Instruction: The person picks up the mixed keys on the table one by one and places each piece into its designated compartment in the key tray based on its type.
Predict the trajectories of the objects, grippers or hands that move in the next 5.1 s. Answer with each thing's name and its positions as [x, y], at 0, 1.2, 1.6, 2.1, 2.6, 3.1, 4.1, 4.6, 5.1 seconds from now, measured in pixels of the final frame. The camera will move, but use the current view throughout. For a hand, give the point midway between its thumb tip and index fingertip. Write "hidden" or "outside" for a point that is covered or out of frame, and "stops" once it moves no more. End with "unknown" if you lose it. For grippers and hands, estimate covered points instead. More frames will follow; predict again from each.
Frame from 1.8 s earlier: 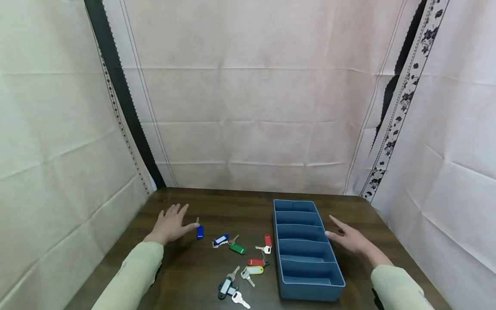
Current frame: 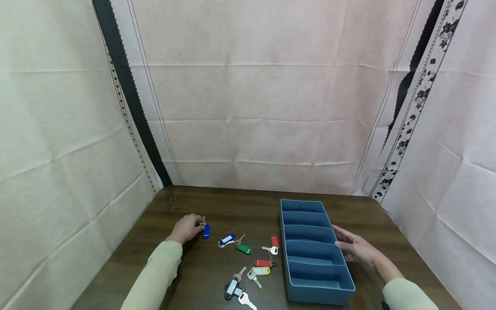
key with blue tag: [206, 230] [213, 213] [229, 207] [257, 201] [285, 199] [299, 200] hidden hidden hidden
left hand: [202, 226] [210, 210] [226, 203] [254, 194] [283, 191] [298, 193] [257, 197] [224, 215] [214, 234]

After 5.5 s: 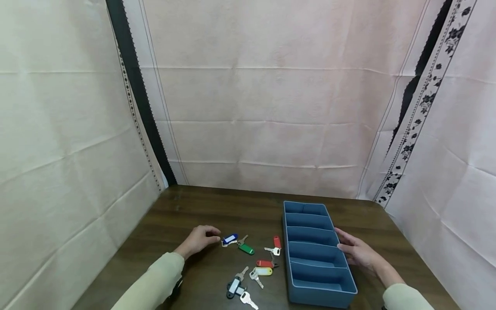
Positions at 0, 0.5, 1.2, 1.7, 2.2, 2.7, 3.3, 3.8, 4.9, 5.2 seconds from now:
key with blue and white tag: [230, 240] [230, 240] [231, 238] [231, 224] [237, 215] [243, 211] [259, 204] [272, 201] [297, 198] [303, 204]
left hand: [218, 236] [220, 238] [221, 235] [227, 218] [234, 207] [240, 202] [256, 197] [270, 193] [296, 190] [302, 189]

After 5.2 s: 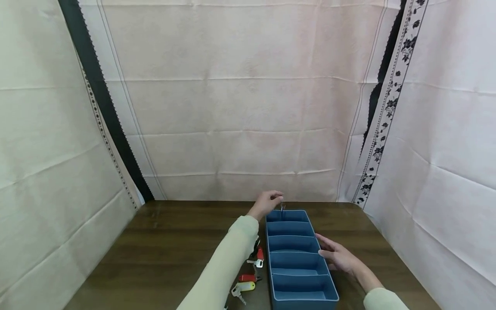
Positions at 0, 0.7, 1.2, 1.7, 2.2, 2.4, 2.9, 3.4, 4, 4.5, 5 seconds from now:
left hand: [282, 197] [262, 199] [245, 205] [224, 218] [213, 237] [214, 242] [217, 254] [219, 260] [219, 262] [218, 258] [219, 247]

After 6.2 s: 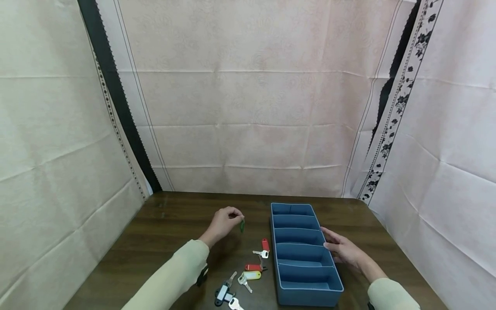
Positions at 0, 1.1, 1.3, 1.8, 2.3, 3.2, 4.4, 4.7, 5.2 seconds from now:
key with green tag: [242, 225] [264, 213] [269, 212] [279, 209] [285, 211] hidden hidden hidden hidden
left hand: [242, 217] [263, 206] [268, 204] [279, 202] [286, 203] [290, 205] [255, 221] [247, 229] [243, 246]

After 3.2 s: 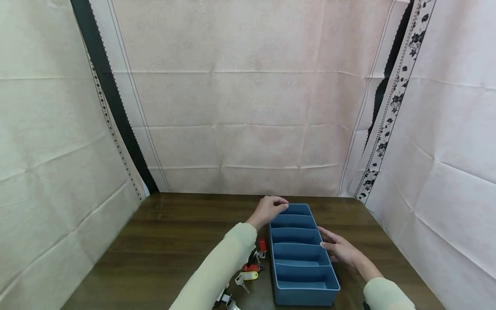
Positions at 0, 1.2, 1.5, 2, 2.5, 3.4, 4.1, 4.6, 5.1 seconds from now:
dark key with red tag: [252, 268] [252, 268] [252, 268] [252, 268] [252, 268] [252, 268] [256, 270] [256, 269] [256, 258]
left hand: [287, 205] [252, 221] [244, 230] [239, 246] [240, 264] [252, 265] [260, 268] [259, 267] [257, 249]

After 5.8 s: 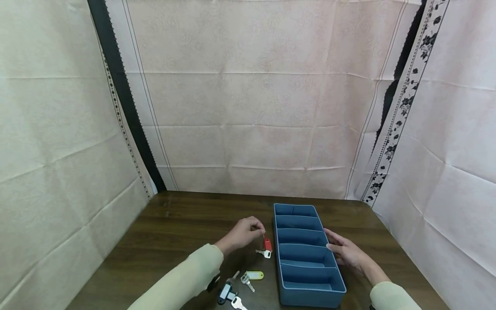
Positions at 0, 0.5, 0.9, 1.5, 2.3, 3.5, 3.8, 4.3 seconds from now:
dark key with red tag: [263, 239] [266, 231] [271, 225] [282, 221] [302, 228] hidden hidden hidden
left hand: [263, 232] [266, 222] [270, 217] [282, 213] [301, 220] [292, 214] [283, 213] [274, 227]

